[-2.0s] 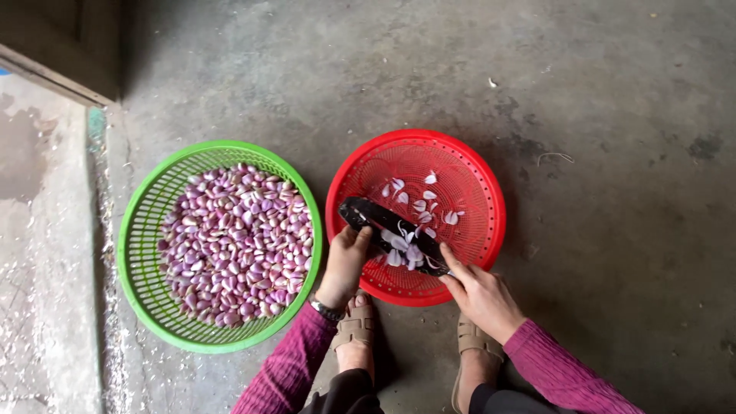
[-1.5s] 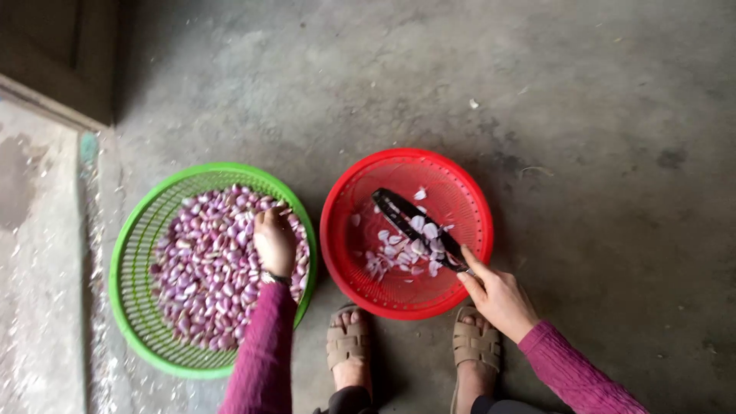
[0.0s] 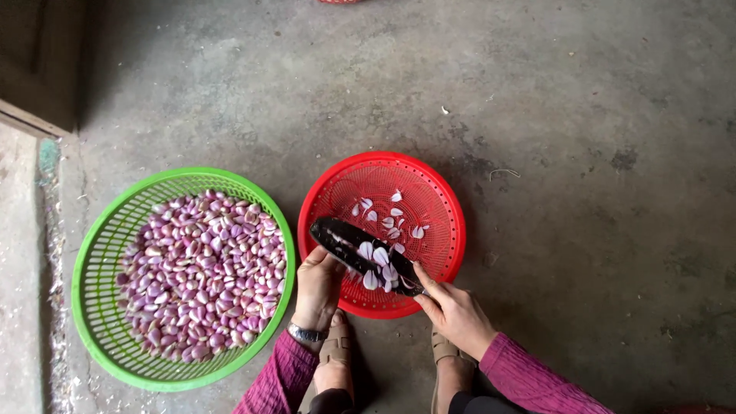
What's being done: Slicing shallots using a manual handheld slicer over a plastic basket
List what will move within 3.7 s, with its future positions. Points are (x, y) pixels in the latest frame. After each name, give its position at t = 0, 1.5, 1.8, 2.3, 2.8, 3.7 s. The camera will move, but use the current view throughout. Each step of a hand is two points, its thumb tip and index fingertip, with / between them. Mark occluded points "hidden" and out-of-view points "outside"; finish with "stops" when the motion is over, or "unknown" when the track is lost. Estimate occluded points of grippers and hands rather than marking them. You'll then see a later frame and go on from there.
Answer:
black handheld slicer: (365, 255) (374, 248) (372, 251) (371, 252) (370, 256) (399, 236)
left hand: (345, 252)/(346, 249) (356, 245)/(359, 246) (353, 237)/(355, 233) (349, 241)/(342, 231) (348, 243)/(345, 235) (304, 238)/(309, 225)
right hand: (419, 296)/(417, 262) (423, 290)/(417, 259) (422, 294)/(416, 263) (421, 292)/(414, 260) (421, 296)/(415, 263) (439, 285)/(439, 253)

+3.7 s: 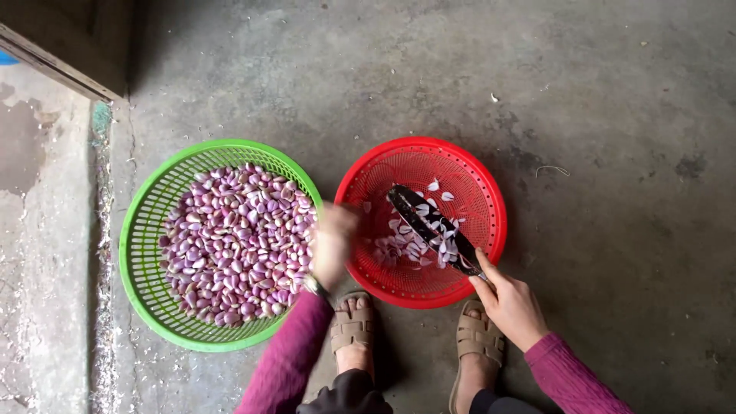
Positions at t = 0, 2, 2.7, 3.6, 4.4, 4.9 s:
black handheld slicer: (434, 229) (404, 234) (403, 240) (426, 224) (389, 242) (405, 225)
left hand: (337, 220)/(342, 208) (387, 234)/(388, 234) (381, 232)/(382, 223) (291, 187)/(290, 183) (376, 240)/(377, 232) (391, 240)/(394, 240)
right hand: (471, 283)/(474, 250) (452, 283)/(449, 251) (451, 288)/(453, 254) (469, 277)/(469, 247) (441, 288)/(440, 254) (452, 281)/(447, 250)

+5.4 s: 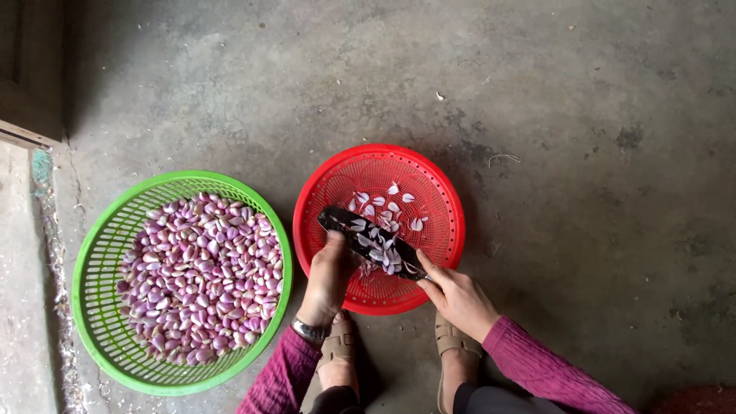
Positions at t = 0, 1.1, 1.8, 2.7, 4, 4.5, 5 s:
black handheld slicer: (371, 241) (374, 240) (377, 239) (387, 232) (375, 244) (373, 249) (393, 231)
left hand: (333, 237)/(348, 232) (340, 226)/(358, 238) (328, 266)/(332, 258) (346, 247)/(345, 237) (355, 236)/(357, 239) (351, 238)/(351, 237) (318, 255)/(319, 242)
right hand: (420, 282)/(413, 252) (428, 280)/(420, 249) (428, 285)/(422, 260) (432, 277)/(427, 251) (425, 282)/(419, 252) (425, 287)/(418, 256) (438, 276)/(434, 245)

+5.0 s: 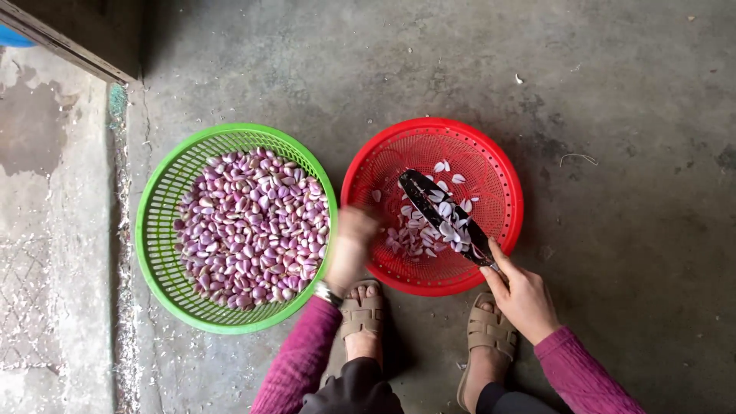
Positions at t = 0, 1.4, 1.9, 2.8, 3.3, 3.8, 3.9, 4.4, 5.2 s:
black handheld slicer: (445, 216) (417, 218) (423, 216) (419, 230) (459, 217) (468, 214) (462, 216) (429, 227) (415, 241)
left hand: (363, 226)/(365, 213) (407, 241)/(408, 236) (419, 241)/(422, 240) (395, 220)/(397, 221) (375, 198)/(375, 191) (386, 208)/(389, 201) (386, 211)/(385, 201) (418, 218)/(413, 207) (392, 229)/(388, 225)
right hand: (484, 270)/(486, 238) (468, 276)/(464, 243) (473, 272)/(469, 239) (469, 277)/(466, 244) (497, 271)/(498, 242) (505, 271)/(507, 242) (499, 271)/(501, 243) (478, 278)/(477, 246) (467, 288)/(464, 255)

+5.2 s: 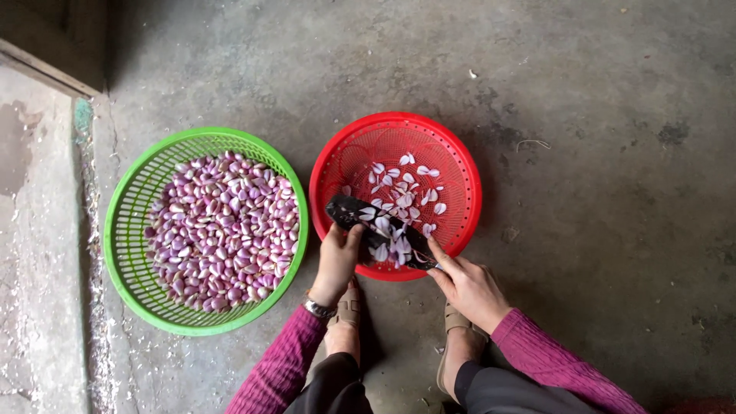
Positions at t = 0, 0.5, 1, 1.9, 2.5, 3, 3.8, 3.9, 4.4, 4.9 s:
black handheld slicer: (381, 231) (384, 233) (403, 215) (369, 231) (375, 230) (385, 218) (388, 225) (392, 220) (398, 213) (369, 219)
left hand: (358, 222)/(356, 219) (366, 220)/(365, 220) (374, 241)/(373, 237) (350, 227)/(346, 227) (361, 224)/(364, 222) (370, 219)/(376, 219) (367, 216)/(362, 212) (371, 224)/(363, 211) (287, 212)/(284, 207) (347, 221)/(345, 217)
right hand: (433, 273)/(427, 241) (433, 272)/(428, 241) (445, 260)/(445, 231) (425, 269)/(418, 239) (432, 268)/(428, 237) (438, 263)/(432, 234) (440, 267)/(433, 237) (442, 264)/(437, 234) (444, 258)/(441, 227) (425, 265)/(420, 235)

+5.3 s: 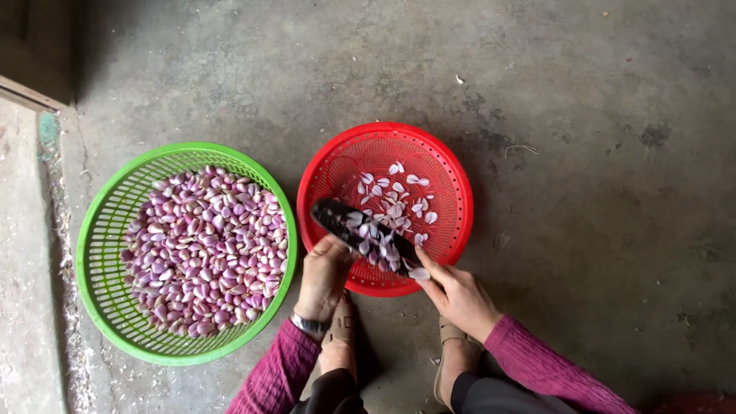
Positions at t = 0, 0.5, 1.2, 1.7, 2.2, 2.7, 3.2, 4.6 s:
black handheld slicer: (367, 237) (379, 226) (376, 232) (376, 236) (377, 236) (396, 222) (386, 224) (367, 239)
peeled purple shallot: (340, 240) (362, 241) hidden hidden hidden hidden hidden hidden
left hand: (353, 238)/(352, 234) (364, 241)/(365, 238) (353, 226)/(354, 223) (352, 226)/(349, 220) (351, 223)/(349, 215) (362, 243)/(362, 231) (274, 197)/(275, 193) (357, 227)/(361, 228)
right hand: (422, 279)/(415, 250) (429, 275)/(420, 244) (429, 276)/(423, 245) (429, 277)/(422, 245) (430, 278)/(423, 248) (440, 270)/(437, 241) (436, 270)/(432, 240) (424, 278)/(416, 247)

